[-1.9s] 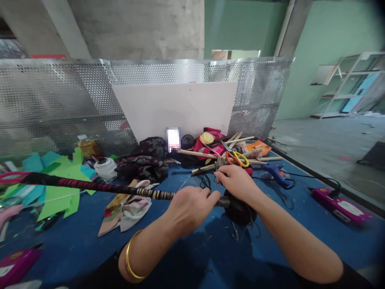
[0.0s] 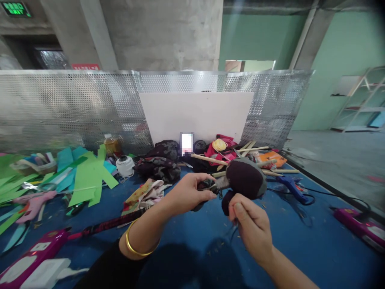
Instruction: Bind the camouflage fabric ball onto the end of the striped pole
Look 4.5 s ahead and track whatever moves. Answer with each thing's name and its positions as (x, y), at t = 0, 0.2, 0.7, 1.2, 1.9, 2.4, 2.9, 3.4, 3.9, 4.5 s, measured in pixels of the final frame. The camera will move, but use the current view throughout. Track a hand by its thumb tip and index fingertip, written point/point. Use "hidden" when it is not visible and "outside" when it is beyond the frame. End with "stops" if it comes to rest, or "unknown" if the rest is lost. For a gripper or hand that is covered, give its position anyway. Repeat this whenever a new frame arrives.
striped pole with camouflage fabric ball: (144, 212) (153, 209) (158, 201) (163, 191) (166, 188) (155, 179) (150, 196) (148, 204) (159, 204) (162, 194)
thin grey cord: (232, 228) (226, 200) (248, 237) (255, 225) (256, 225) (258, 187) (222, 212) (216, 225) (221, 200) (239, 221)
left hand: (219, 196)/(219, 186) (220, 193)/(219, 188) (215, 198)/(218, 194) (216, 203)/(217, 193) (212, 198)/(217, 198) (203, 194)/(209, 191) (214, 200)/(215, 189) (212, 191)/(213, 184) (219, 195)/(217, 186) (215, 202)/(217, 198)
right hand: (235, 204)/(232, 223) (232, 219)/(229, 234) (232, 193)/(233, 203) (225, 174)/(229, 180) (224, 179)/(227, 185) (265, 180)/(271, 190) (225, 201)/(220, 190) (227, 215)/(221, 225) (223, 214)/(222, 231) (229, 177)/(235, 190)

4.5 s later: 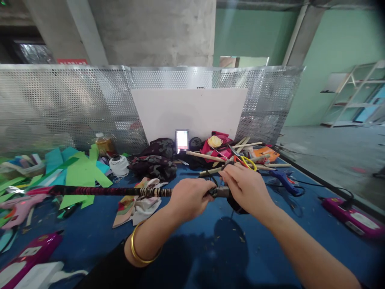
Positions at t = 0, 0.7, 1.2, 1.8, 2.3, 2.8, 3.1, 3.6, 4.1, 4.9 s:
striped pole with camouflage fabric ball: (156, 192) (162, 189) (152, 182) (144, 201) (141, 207) (156, 206) (159, 207) (157, 216) (167, 210) (166, 213)
thin grey cord: (232, 215) (238, 208) (250, 181) (213, 209) (225, 224) (217, 192) (244, 197) (253, 204) (254, 206) (256, 209)
left hand: (210, 198)/(212, 194) (211, 195)/(215, 194) (200, 187)/(203, 184) (211, 193)/(209, 184) (208, 188)/(208, 183) (211, 189)/(211, 182) (210, 186)/(211, 179) (213, 180)/(211, 195) (228, 183)/(221, 195) (213, 199)/(216, 174)
right hand: (222, 173)/(229, 185) (221, 171)/(225, 181) (260, 186)/(259, 185) (221, 195)/(219, 185) (222, 204)/(216, 214) (223, 192)/(220, 208) (226, 186)/(224, 185) (222, 185)/(226, 193) (220, 186)/(223, 193) (219, 188)/(218, 187)

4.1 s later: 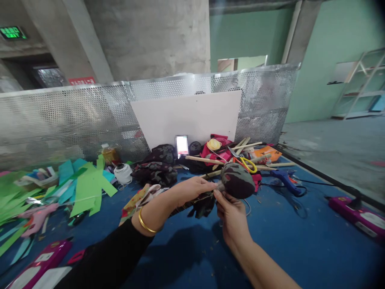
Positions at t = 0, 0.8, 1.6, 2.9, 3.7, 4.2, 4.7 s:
striped pole with camouflage fabric ball: (164, 215) (163, 218) (165, 219) (144, 225) (143, 226) (150, 224) (153, 222)
thin grey cord: (248, 209) (250, 211) (247, 211) (240, 212) (240, 211) (241, 214) (221, 200)
left hand: (221, 187)/(217, 198) (209, 203)/(212, 177) (206, 213)/(200, 212) (199, 199)/(200, 206) (200, 200)/(198, 208) (204, 204)/(207, 203) (207, 217)/(209, 213)
right hand: (214, 190)/(219, 197) (213, 192)/(213, 191) (209, 195)/(216, 205) (202, 202)/(206, 202) (210, 204)/(208, 203) (212, 233)/(205, 236) (218, 187)/(213, 197)

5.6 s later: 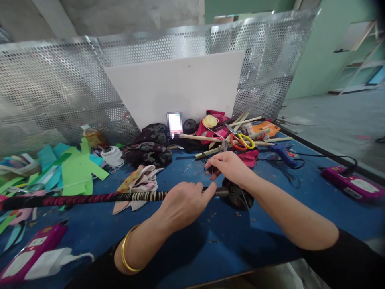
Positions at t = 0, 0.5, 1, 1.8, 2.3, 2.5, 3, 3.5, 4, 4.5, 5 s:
striped pole with camouflage fabric ball: (150, 196) (138, 188) (119, 201) (125, 208) (135, 203) (139, 199) (145, 190) (153, 187) (149, 184) (132, 190) (123, 205)
thin grey cord: (245, 201) (231, 165) (233, 208) (216, 204) (228, 185) (208, 174) (233, 197) (234, 185) (241, 181) (218, 172) (214, 204)
left hand: (201, 195)/(212, 186) (190, 186)/(197, 182) (197, 176)/(203, 171) (202, 178)/(202, 176) (203, 178)/(205, 176) (201, 181)/(207, 179) (205, 188)/(208, 183) (204, 186)/(215, 179) (195, 184)/(208, 181) (199, 182)/(204, 175) (198, 173)/(198, 166)
right hand: (210, 162)/(207, 170) (242, 161)/(247, 173) (220, 174)/(219, 168) (216, 189)/(213, 205) (209, 208)/(207, 219) (220, 187)/(214, 193) (214, 154)/(219, 161) (218, 160)/(223, 165) (229, 164)/(227, 163) (234, 172)/(233, 175) (204, 183)/(201, 186)

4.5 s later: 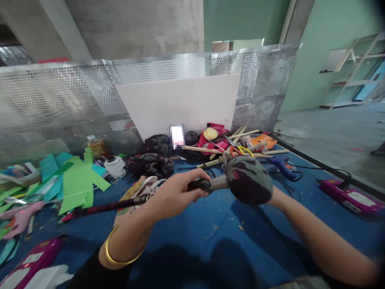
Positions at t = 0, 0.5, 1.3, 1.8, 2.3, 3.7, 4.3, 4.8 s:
striped pole with camouflage fabric ball: (142, 200) (134, 215) (141, 218) (148, 205) (152, 194) (127, 179) (88, 187) (98, 201)
thin grey cord: (221, 184) (219, 216) (216, 186) (223, 200) (223, 205) (246, 166) (250, 183) (253, 195)
left hand: (205, 193)/(209, 186) (203, 184)/(203, 177) (209, 185)/(209, 183) (205, 191)/(208, 188) (207, 196)/(209, 193) (181, 182)/(188, 181) (141, 151)/(139, 143) (164, 160)/(165, 155)
right hand: (237, 183)/(236, 186) (209, 194)/(206, 197) (214, 213)/(212, 225) (221, 185)/(218, 198) (217, 160)/(222, 169) (266, 158)/(265, 160) unknown

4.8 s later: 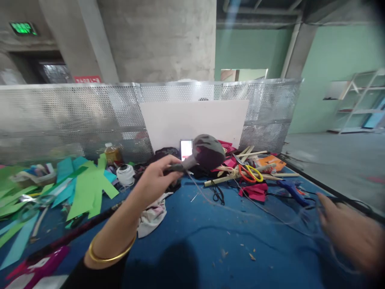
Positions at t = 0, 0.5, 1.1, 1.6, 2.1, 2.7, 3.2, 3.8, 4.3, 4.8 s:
striped pole with camouflage fabric ball: (123, 205) (146, 211) (158, 223) (164, 219) (166, 210) (171, 206) (166, 198) (156, 213) (153, 224) (161, 227)
thin grey cord: (265, 218) (288, 222) (297, 224) (302, 222) (316, 232) (314, 229) (289, 217) (298, 225) (296, 227) (300, 226)
left hand: (183, 172)/(182, 168) (209, 200)/(211, 192) (221, 204)/(220, 206) (219, 206)/(220, 207) (221, 217)/(221, 216) (217, 217)/(225, 215) (209, 206)/(217, 207) (217, 205)/(218, 198) (219, 201)/(217, 196) (224, 209)/(223, 211)
right hand: (310, 207)/(304, 198) (208, 211)/(204, 215) (234, 225)/(232, 240) (232, 223)/(229, 233) (229, 184)/(234, 193) (229, 189)/(232, 194) (248, 189)/(259, 198) (239, 217)/(232, 215) (236, 223)/(231, 231) (229, 243)/(232, 260)

